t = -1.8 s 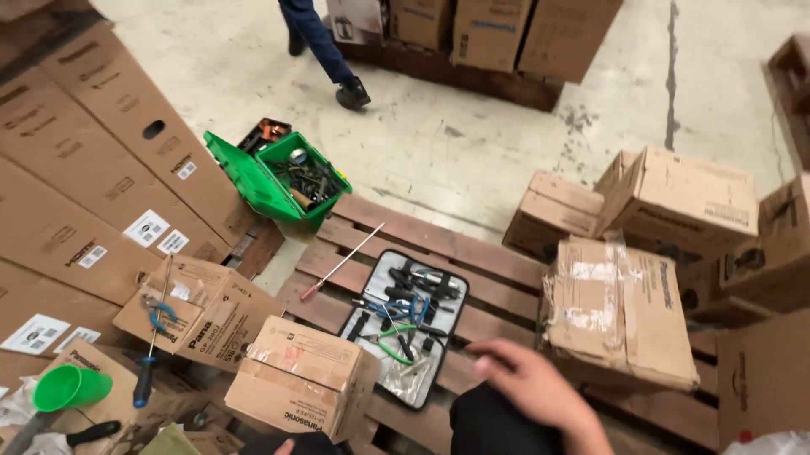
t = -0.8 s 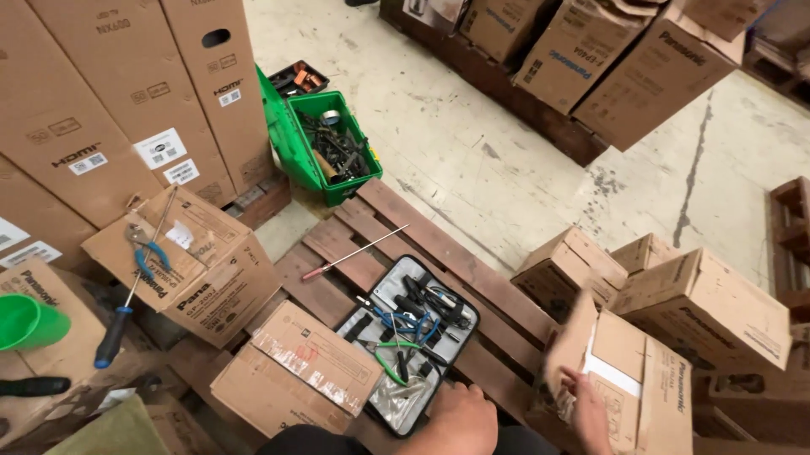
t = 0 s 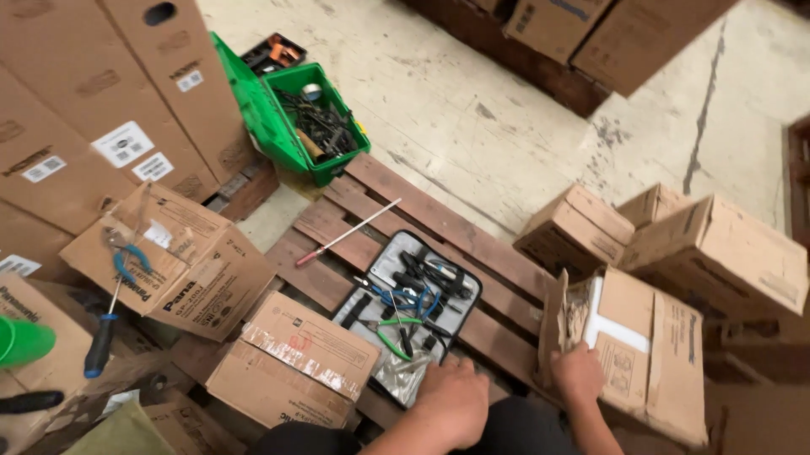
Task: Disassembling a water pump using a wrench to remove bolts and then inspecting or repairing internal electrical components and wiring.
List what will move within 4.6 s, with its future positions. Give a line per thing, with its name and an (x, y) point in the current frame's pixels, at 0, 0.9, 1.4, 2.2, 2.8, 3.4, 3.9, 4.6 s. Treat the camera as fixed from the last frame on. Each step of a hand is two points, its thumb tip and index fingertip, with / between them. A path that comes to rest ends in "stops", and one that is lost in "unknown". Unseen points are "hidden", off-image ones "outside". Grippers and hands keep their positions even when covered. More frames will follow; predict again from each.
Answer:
torn Panasonic cardboard box: (626, 351) (642, 348) (643, 356) (666, 363) (666, 363) (666, 363) (648, 362) (644, 363)
white foam packing insert: (610, 330) (610, 330) (610, 330) (632, 358) (629, 353) (552, 303) (465, 249) (465, 249)
left hand: (477, 411)/(479, 386) (475, 426)/(467, 408) (473, 424)/(472, 414) (471, 427)/(472, 414) (470, 431)/(472, 416) (474, 430)/(476, 413) (468, 430)/(472, 415) (465, 436)/(471, 417)
right hand: (558, 352)/(578, 351) (621, 347)/(627, 355) (655, 411)/(648, 401) (681, 384)/(680, 402) (691, 386)/(690, 388) (646, 350)/(624, 342) (651, 399)/(656, 386) (645, 381)/(648, 364)

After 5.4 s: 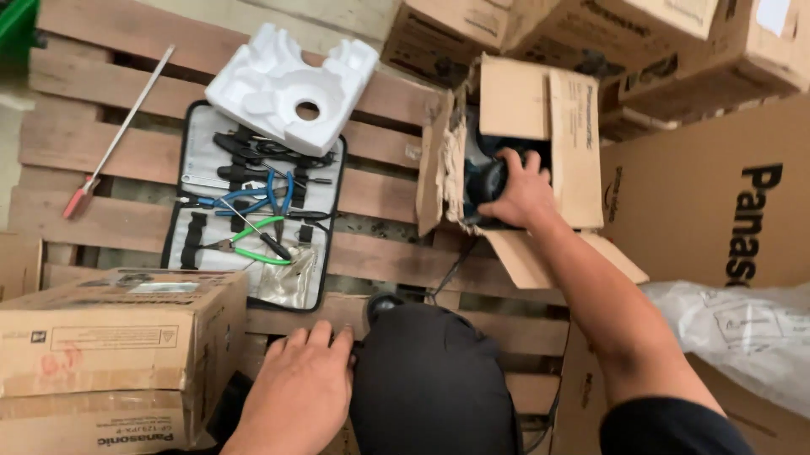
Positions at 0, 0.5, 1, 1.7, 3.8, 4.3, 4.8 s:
blue water pump: (500, 177) (531, 198) (586, 443) outside outside outside outside
folded yellow paper: hidden hidden hidden outside (551, 201) stops
left hand: (350, 355)/(345, 339) (348, 372)/(343, 339) (386, 351)/(420, 290) outside outside outside outside
right hand: (480, 211)/(498, 157) (536, 217)/(578, 154) outside/(709, 325) outside (503, 363)/(486, 344) outside outside

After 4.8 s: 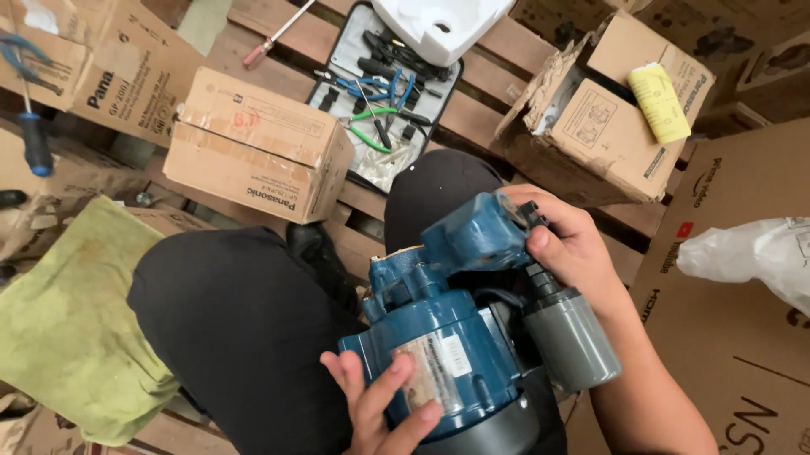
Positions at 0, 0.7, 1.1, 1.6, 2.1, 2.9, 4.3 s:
blue water pump: (468, 329) (348, 349) (215, 395) (209, 441) outside outside outside
left hand: outside/(442, 410) outside/(220, 395) outside/(128, 400) outside outside/(194, 453) outside outside
right hand: (533, 234)/(493, 217) (520, 328)/(455, 244) outside/(304, 291) outside/(328, 323) outside/(346, 353) outside/(348, 345) outside/(350, 346)

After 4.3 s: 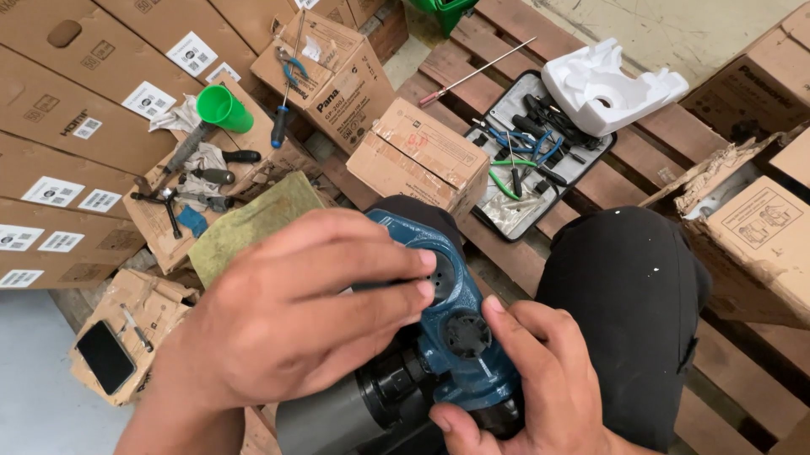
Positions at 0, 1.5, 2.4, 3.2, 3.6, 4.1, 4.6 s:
blue water pump: (405, 354) (402, 326) (419, 329) (448, 313) (243, 226) (256, 243) (245, 246)
left hand: (410, 322)/(425, 299) (392, 281)/(430, 242) (437, 301)/(446, 233) (236, 413)/(258, 309) (118, 276)/(155, 248) (177, 279)/(205, 261) (196, 324)/(211, 311)
right hand: (443, 409)/(496, 299) (440, 424)/(484, 284) (489, 315)/(488, 220) (482, 227)/(459, 199) (209, 137)/(220, 144) (207, 185)/(226, 182) (201, 193)/(220, 180)

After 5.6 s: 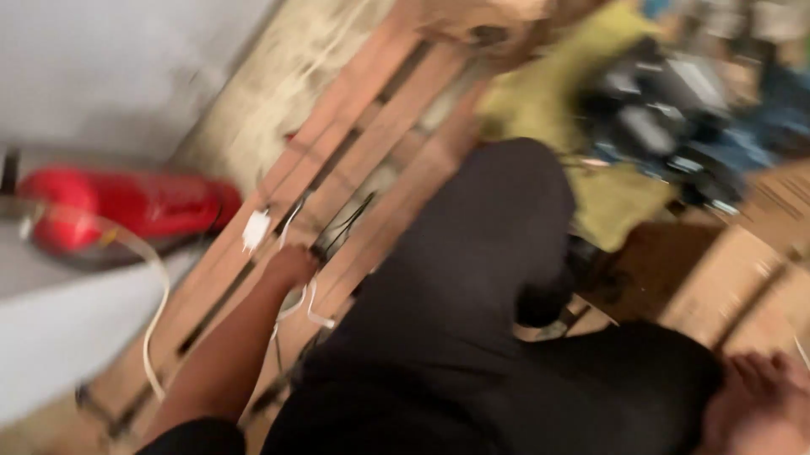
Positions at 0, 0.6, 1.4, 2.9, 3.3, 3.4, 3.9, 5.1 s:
black test cable with alligator clips: (339, 230) (290, 223) (294, 212) hidden (274, 113) (295, 129) (643, 372) (549, 260)
left hand: (313, 263)/(309, 267) (319, 284)/(325, 289) (348, 223)/(350, 223) unknown
right hand: (780, 369)/(772, 355) (676, 326)/(675, 318) (603, 319)/(610, 312) unknown

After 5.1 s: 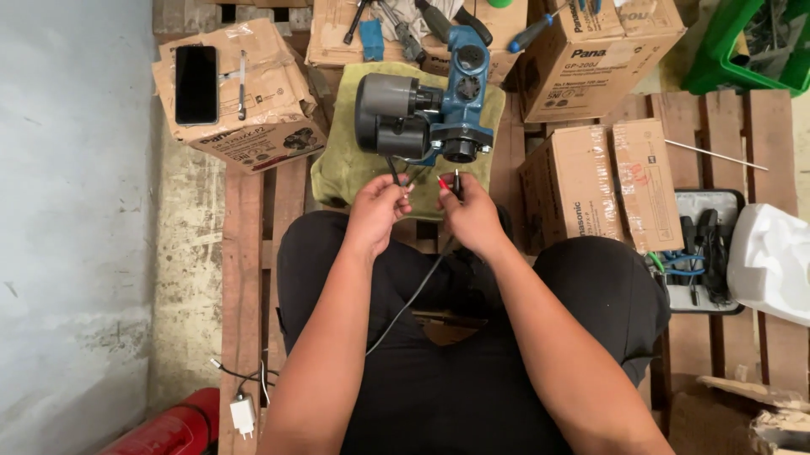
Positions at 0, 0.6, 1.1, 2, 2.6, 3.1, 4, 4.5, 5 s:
black test cable with alligator clips: (430, 272) (419, 266) (412, 260) (406, 256) stops
left hand: (409, 192)/(408, 178) (397, 187)/(398, 182) (396, 190)/(396, 185) (390, 186)/(387, 183) stops
right hand: (444, 190)/(440, 183) (418, 186)/(415, 184) (407, 189)/(405, 189) (409, 188)/(409, 183) (411, 185)/(418, 187) (407, 183)/(412, 179) stops

